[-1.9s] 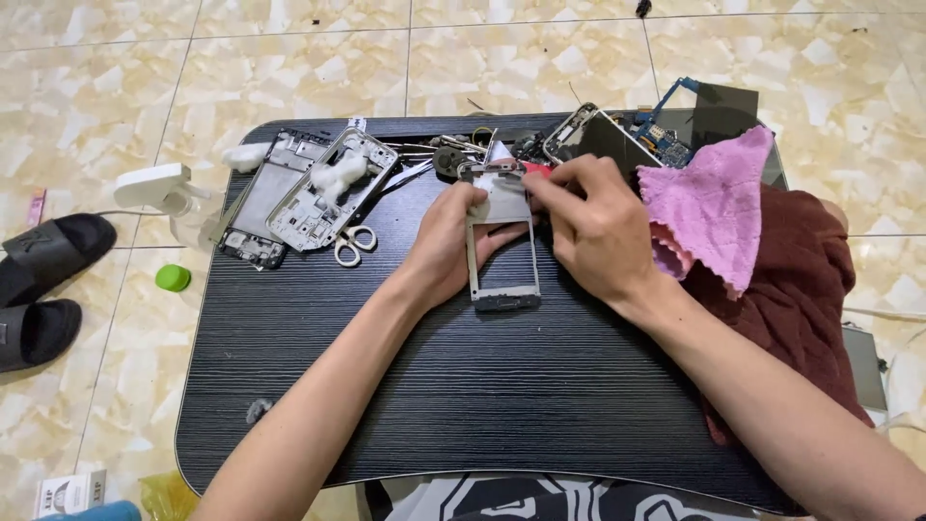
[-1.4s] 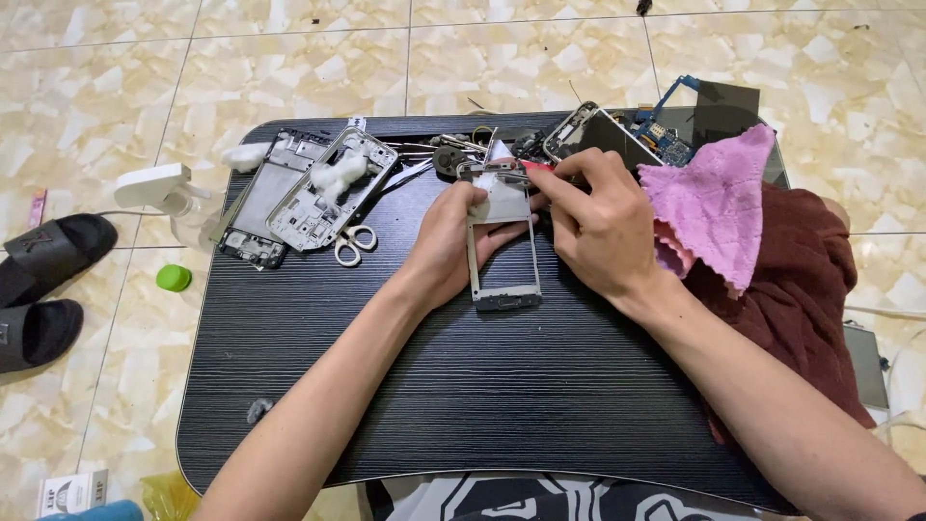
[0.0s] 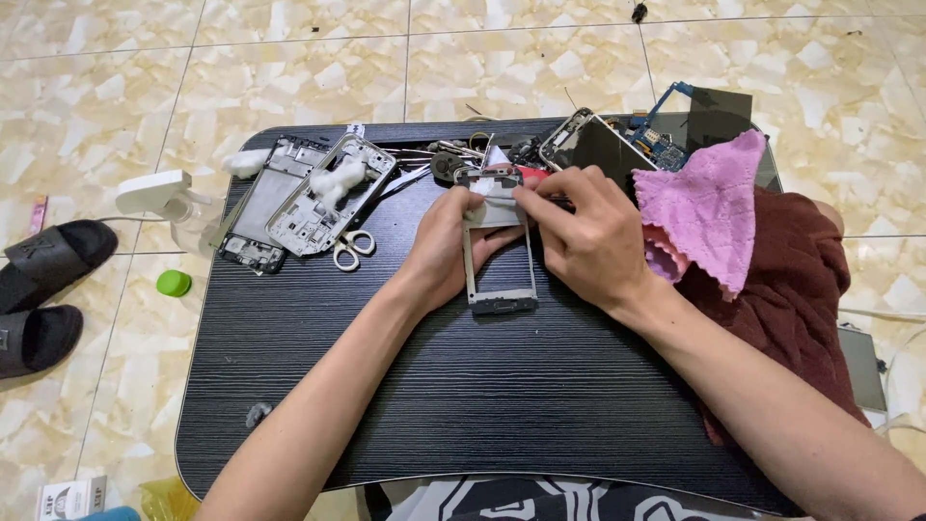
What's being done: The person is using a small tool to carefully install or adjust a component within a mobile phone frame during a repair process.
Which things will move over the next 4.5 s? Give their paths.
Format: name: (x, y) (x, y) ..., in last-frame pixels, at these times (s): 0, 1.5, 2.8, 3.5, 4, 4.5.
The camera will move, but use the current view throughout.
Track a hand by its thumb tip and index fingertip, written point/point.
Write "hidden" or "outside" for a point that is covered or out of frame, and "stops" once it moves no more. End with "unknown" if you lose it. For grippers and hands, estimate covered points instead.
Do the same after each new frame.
small thin metal tool: (514, 204) (514, 200) (516, 196) stops
right hand: (545, 204)/(515, 198) (544, 199)/(516, 195) (548, 197)/(518, 191) (550, 190)/(520, 189) (546, 186)/(521, 179) (542, 189)/(519, 186)

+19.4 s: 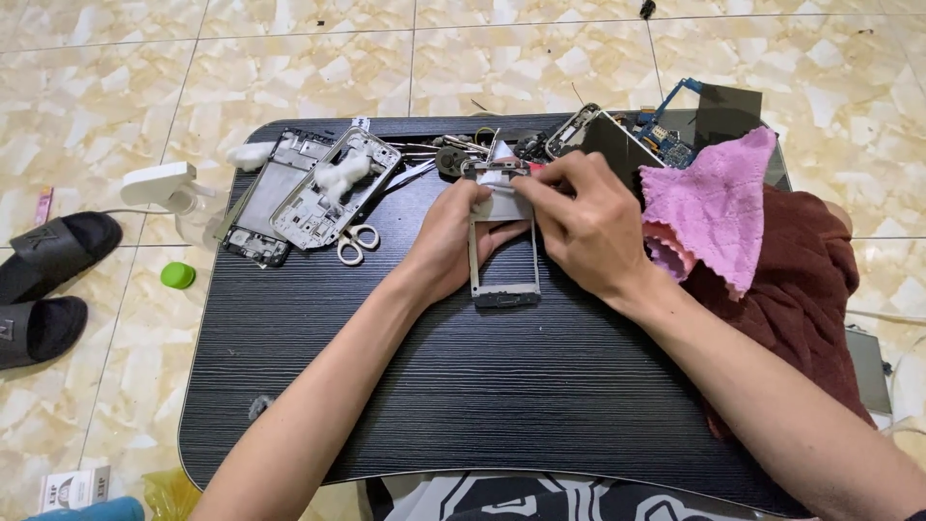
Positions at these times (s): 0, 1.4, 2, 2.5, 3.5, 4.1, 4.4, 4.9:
left hand: (487, 190)/(494, 176) (476, 170)/(501, 159) (476, 164)/(503, 160) (466, 166)/(504, 154) (454, 153)/(517, 150) (452, 159)/(508, 161) (451, 161)/(500, 167) (485, 168)/(486, 158)
right hand: (539, 191)/(516, 190) (533, 198)/(510, 193) (532, 191)/(514, 188) (519, 201)/(501, 198) (543, 181)/(523, 180) (527, 197)/(505, 199) (531, 196)/(511, 196) (535, 195)/(509, 192)

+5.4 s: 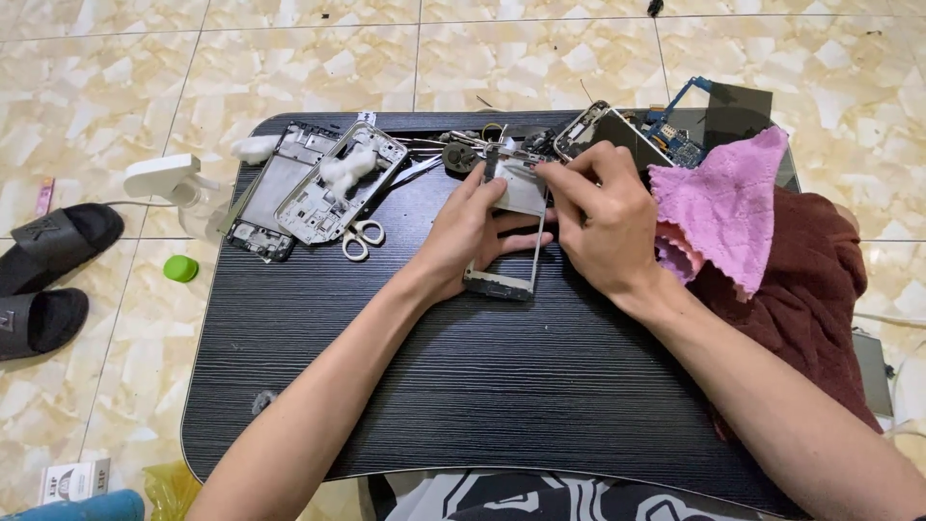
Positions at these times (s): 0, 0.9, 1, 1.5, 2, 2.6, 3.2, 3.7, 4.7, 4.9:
right hand: (558, 173)/(540, 174) (548, 178)/(531, 178) (555, 173)/(535, 173) (564, 173)/(535, 168) (560, 182)/(524, 175) (561, 177)/(527, 167) (555, 188)/(521, 181) (553, 184)/(519, 178) (555, 181)/(524, 175) (558, 179)/(526, 173)

